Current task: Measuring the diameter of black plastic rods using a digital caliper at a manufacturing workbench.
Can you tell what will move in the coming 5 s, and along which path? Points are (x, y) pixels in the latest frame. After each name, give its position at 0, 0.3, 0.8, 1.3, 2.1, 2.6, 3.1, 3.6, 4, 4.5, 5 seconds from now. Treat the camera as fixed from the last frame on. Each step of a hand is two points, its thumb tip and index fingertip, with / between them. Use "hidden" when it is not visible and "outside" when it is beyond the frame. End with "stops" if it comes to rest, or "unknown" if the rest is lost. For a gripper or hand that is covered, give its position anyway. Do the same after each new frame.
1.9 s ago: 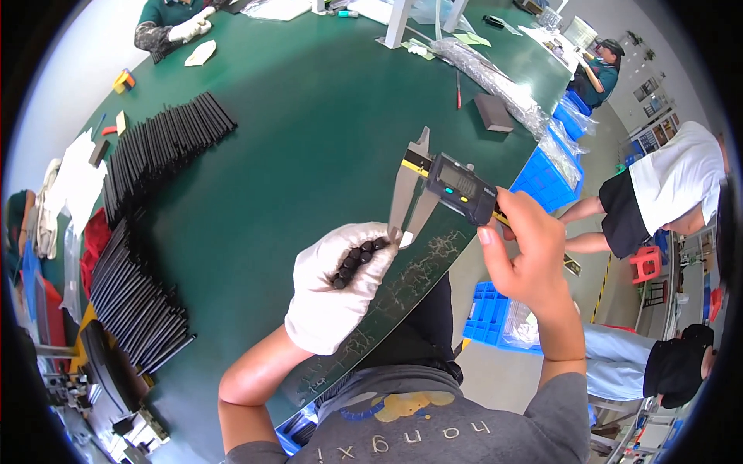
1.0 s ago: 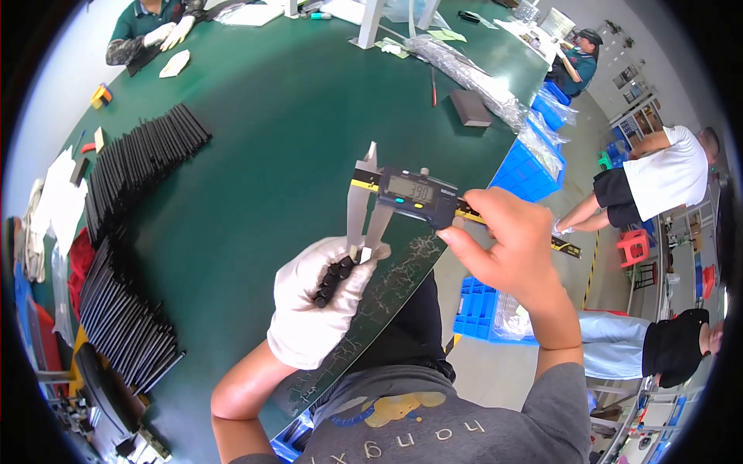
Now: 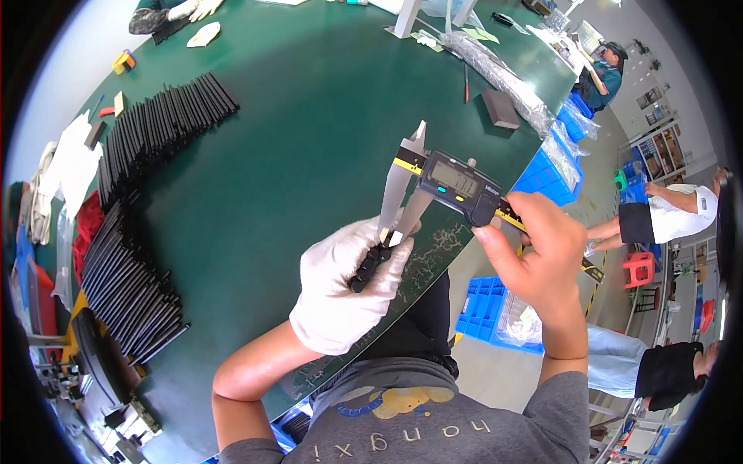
digital caliper: (460, 188) (449, 191) (458, 198) (449, 200) (451, 183) (459, 179) (458, 196) (446, 198) (453, 205) (442, 210) (459, 193)
bundle of black plastic rods: (370, 264) (363, 265) (369, 264) (366, 265) (389, 263) (385, 255) (379, 252) (373, 254) (377, 250) (372, 256) (377, 249)
left hand: (405, 246)/(404, 226) (398, 245)/(399, 232) (396, 245)/(398, 227) (396, 245)/(401, 225) (420, 274)/(426, 263) (413, 261)/(417, 247) (405, 239)/(403, 231) (400, 240)/(402, 232) (393, 234)/(391, 219) stops
right hand: (476, 227)/(505, 208) (470, 231)/(499, 209) (473, 238)/(499, 215) (470, 238)/(496, 215) (473, 215)/(496, 188) (475, 224)/(497, 195) (474, 239)/(503, 217) (467, 240)/(498, 219) (470, 249)/(491, 222) (458, 252)/(492, 239) (475, 238)/(500, 217)

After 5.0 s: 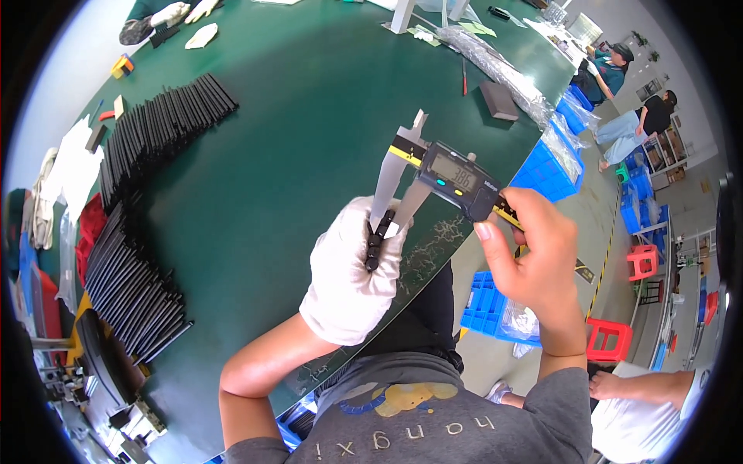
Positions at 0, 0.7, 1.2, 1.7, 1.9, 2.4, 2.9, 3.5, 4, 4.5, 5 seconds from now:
digital caliper: (457, 182) (441, 186) (449, 206) (441, 204) (431, 209) (434, 202) (420, 205) (478, 205) (450, 235) (426, 259) (333, 164)
bundle of black plastic rods: (377, 240) (367, 248) (374, 247) (368, 249) (360, 251) (363, 248) (353, 247) hidden hidden hidden hidden
left hand: (393, 224)/(392, 212) (399, 227)/(396, 216) (384, 241)/(383, 202) (378, 239)/(378, 198) (377, 232)/(375, 199) (379, 229)/(375, 198) (377, 225)/(364, 204) (266, 178)/(288, 176) (308, 131)/(310, 133) (314, 173)/(313, 170) (375, 232)/(367, 206)
right hand: (475, 227)/(499, 205) (464, 228)/(497, 208) (466, 248)/(489, 226) (452, 249)/(486, 236) (447, 252)/(483, 240) (453, 244)/(484, 230) (442, 247)/(481, 232) (472, 237)/(484, 244) (437, 217)/(452, 198) (380, 172)/(383, 175) (360, 203)/(374, 186)

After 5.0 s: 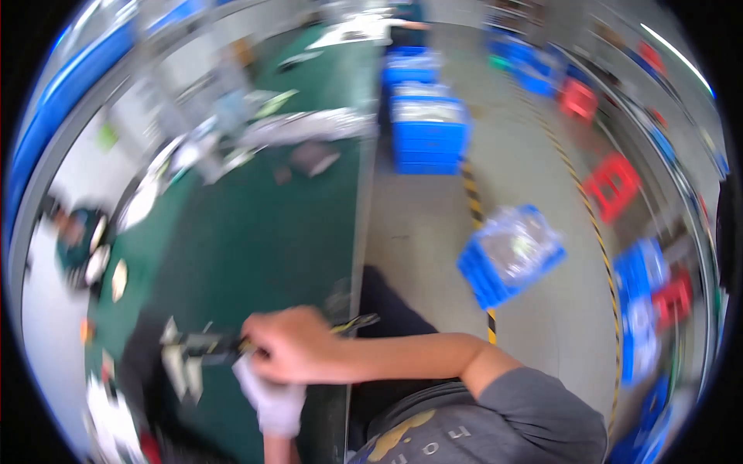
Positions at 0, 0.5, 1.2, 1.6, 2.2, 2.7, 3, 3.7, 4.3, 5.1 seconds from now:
digital caliper: (218, 346) (264, 266) (295, 288) (295, 289) (297, 285) (294, 290) (290, 296) (293, 299) (296, 302) (286, 300)
bundle of black plastic rods: hidden (269, 353) (278, 378) (277, 380) (279, 379) (285, 383) (282, 382) (281, 379) (280, 377) (294, 373)
left hand: (285, 356)/(267, 345) (278, 345)/(274, 334) (293, 353)/(273, 344) (299, 354)/(266, 343) (300, 356)/(273, 344) (299, 357)/(280, 343) (297, 358)/(281, 344) (291, 353)/(271, 344) (289, 357)/(274, 346) (315, 379)/(315, 357)
right hand: (254, 351)/(252, 335) (291, 290)/(293, 264) (323, 308)/(322, 280) (323, 308)/(332, 280) (328, 307)/(331, 280) (324, 303)/(329, 275) (323, 307)/(325, 277) (322, 321)/(332, 293) (328, 323)/(324, 299) (312, 314)/(310, 281)

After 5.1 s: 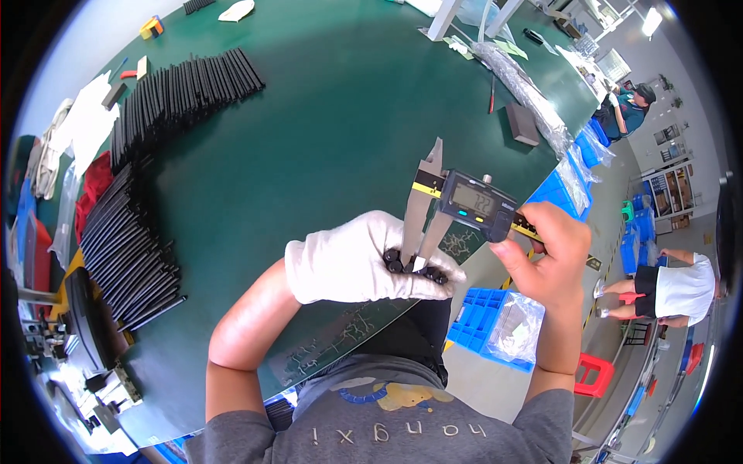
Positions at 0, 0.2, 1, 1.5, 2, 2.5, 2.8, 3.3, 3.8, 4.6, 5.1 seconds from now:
digital caliper: (477, 206) (470, 211) (469, 206) (482, 204) (482, 206) (473, 205) (476, 207) (488, 209) (486, 206) (463, 183) (439, 198)
bundle of black plastic rods: (414, 268) (410, 272) (418, 272) (419, 267) (422, 249) (413, 250) (409, 250) (399, 249) (399, 244) (312, 177) (215, 91)
left hand: (440, 297)/(453, 276) (436, 304)/(453, 282) (437, 303)/(452, 282) (446, 293)/(460, 271) (456, 255)/(458, 234) (445, 249)/(448, 229) (440, 244)/(440, 226) (434, 235)/(430, 218) (430, 228)/(426, 208) (332, 143)/(321, 158) (221, 81)/(208, 79)
right hand: (487, 242)/(516, 222) (483, 246)/(514, 228) (482, 243)/(514, 225) (493, 247)/(515, 224) (490, 251)/(520, 236) (486, 248)/(521, 242) (487, 254)/(516, 238) (494, 257)/(527, 244) (491, 254)/(530, 253) (468, 203)/(481, 198) (446, 222)/(459, 214)

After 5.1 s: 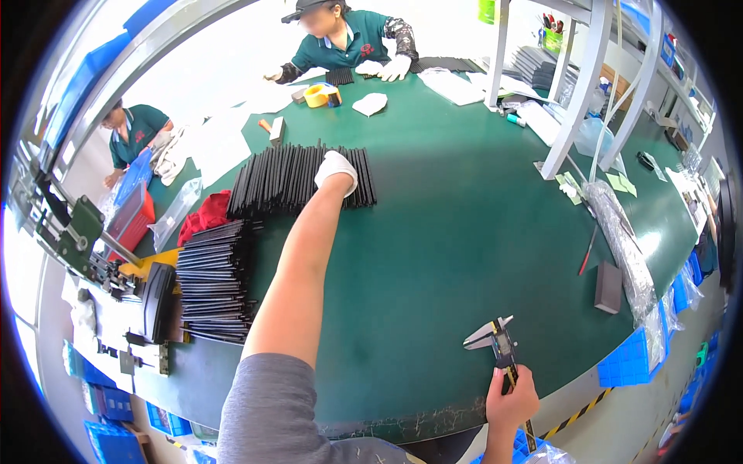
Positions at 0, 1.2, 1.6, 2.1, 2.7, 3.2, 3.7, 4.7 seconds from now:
digital caliper: (503, 347) (503, 349) (504, 349) (483, 329) (502, 334) (519, 335) (497, 346) (437, 318)
bundle of black plastic rods: (338, 176) (370, 179) (380, 170) hidden hidden hidden hidden hidden
left hand: (344, 169)/(333, 162) (380, 198)/(374, 171) (383, 196)/(382, 170) (379, 197)/(383, 173) (228, 317)/(238, 295) (212, 335)/(212, 311) (214, 327)/(223, 307) (265, 254)/(262, 249)
right hand: (499, 370)/(515, 366) (497, 370)/(514, 367) (497, 369)/(515, 365) (473, 349)/(492, 354) (511, 359)/(532, 357) (524, 355)/(530, 352) (505, 363)/(509, 358) (450, 335)/(461, 333)

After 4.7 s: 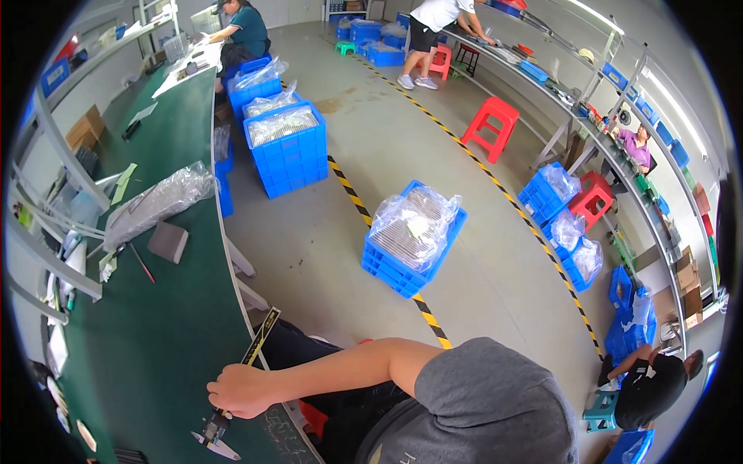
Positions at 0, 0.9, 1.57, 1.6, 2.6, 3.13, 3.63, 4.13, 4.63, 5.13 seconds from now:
digital caliper: (218, 425) (215, 412) (217, 414) (217, 414) (216, 415) (213, 413) (202, 399) (208, 413) stops
left hand: outside outside outside outside outside/(204, 462) outside outside outside outside unknown
right hand: (233, 409)/(228, 399) (228, 396)/(224, 388) (231, 396)/(226, 387) (231, 396)/(226, 387) (230, 399)/(225, 388) (231, 412)/(222, 388) (219, 399)/(213, 385) (271, 311)/(265, 276) (297, 362)/(279, 333) (275, 345)/(262, 318)

